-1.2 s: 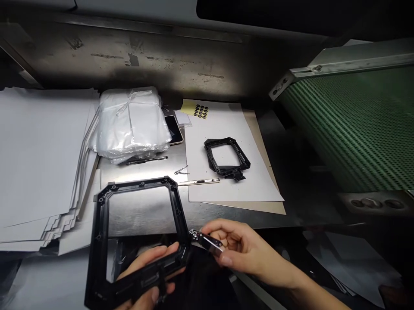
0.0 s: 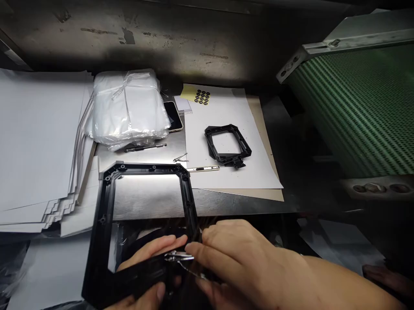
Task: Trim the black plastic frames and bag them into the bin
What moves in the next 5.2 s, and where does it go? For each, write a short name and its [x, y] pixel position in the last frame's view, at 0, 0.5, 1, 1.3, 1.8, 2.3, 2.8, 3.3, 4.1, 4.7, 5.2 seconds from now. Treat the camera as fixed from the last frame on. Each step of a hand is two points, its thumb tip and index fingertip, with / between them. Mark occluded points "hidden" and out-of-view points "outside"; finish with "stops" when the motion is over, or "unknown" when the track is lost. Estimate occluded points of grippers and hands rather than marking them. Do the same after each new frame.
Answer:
black octagonal plastic frame: hidden hidden [144, 235] [144, 231] [144, 230] [144, 233] [150, 236] [151, 233] [152, 230] stops
silver nail clipper: [181, 259] [173, 270] [174, 272] [176, 257] [181, 266] [177, 262] [182, 272] [183, 264] [184, 265] [181, 260] [186, 264]
right hand: [200, 282]/[194, 261] [188, 276]/[188, 264] [195, 283]/[199, 285] [201, 273]/[178, 264] [193, 277]/[188, 268] [197, 276]/[179, 256] [200, 282]/[180, 272] [205, 277]/[195, 266] [201, 278]/[198, 266] [206, 270]/[197, 278] [206, 280]/[199, 267]

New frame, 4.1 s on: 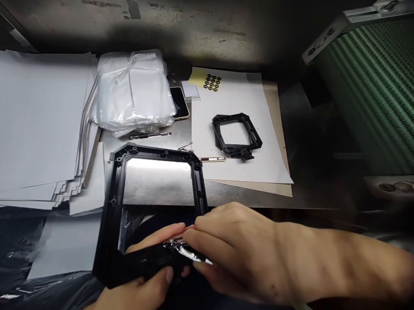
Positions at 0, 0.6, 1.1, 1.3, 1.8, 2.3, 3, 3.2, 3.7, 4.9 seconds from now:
black octagonal plastic frame: [152, 214] [156, 212] [153, 212] [153, 214] [156, 217] [155, 212] [162, 211] [162, 211] [167, 209] [174, 229]
silver nail clipper: [182, 249] [179, 244] [184, 248] [184, 254] [188, 254] [189, 243] [192, 246] [193, 240] [186, 244] [174, 255]
left hand: [167, 255]/[170, 224] [183, 257]/[188, 224] [182, 259]/[184, 222] [181, 260]/[186, 225] [187, 265]/[191, 229] [181, 260]/[186, 226] [189, 258]/[198, 239] [189, 256]/[190, 227] [183, 255]/[193, 223] [160, 267]/[171, 213]
right hand: [198, 262]/[197, 251] [204, 256]/[194, 262] [204, 265]/[197, 252] [207, 266]/[196, 252] [206, 267]/[199, 265] [214, 259]/[190, 249] [216, 251]/[186, 238] [218, 255]/[201, 251] [206, 257]/[191, 254] [179, 268]/[186, 251]

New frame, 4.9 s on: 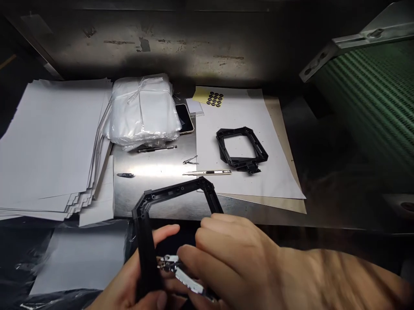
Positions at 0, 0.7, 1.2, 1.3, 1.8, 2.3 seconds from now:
silver nail clipper: [181, 273] [166, 267] [176, 265] [176, 265] [176, 240] [175, 260]
left hand: [168, 284]/[178, 229] [172, 273]/[175, 225] [170, 282]/[176, 227] [169, 276]/[179, 221] [169, 277]/[173, 220] [175, 280]/[183, 223]
right hand: [187, 286]/[192, 270] [185, 275]/[192, 288] [180, 274]/[187, 268] [179, 279]/[187, 272] [189, 257]/[189, 259] [174, 266]/[185, 261]

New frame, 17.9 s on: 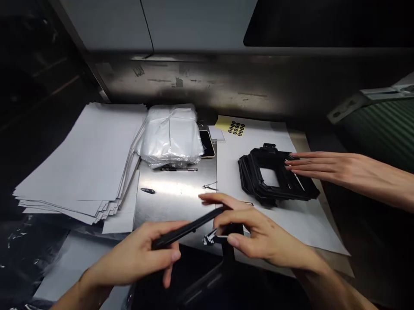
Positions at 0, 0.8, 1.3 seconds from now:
silver nail clipper: [213, 237] [237, 236] [211, 244]
right hand: [223, 238]/[214, 235] [246, 246]/[233, 235] [217, 257]/[217, 253]

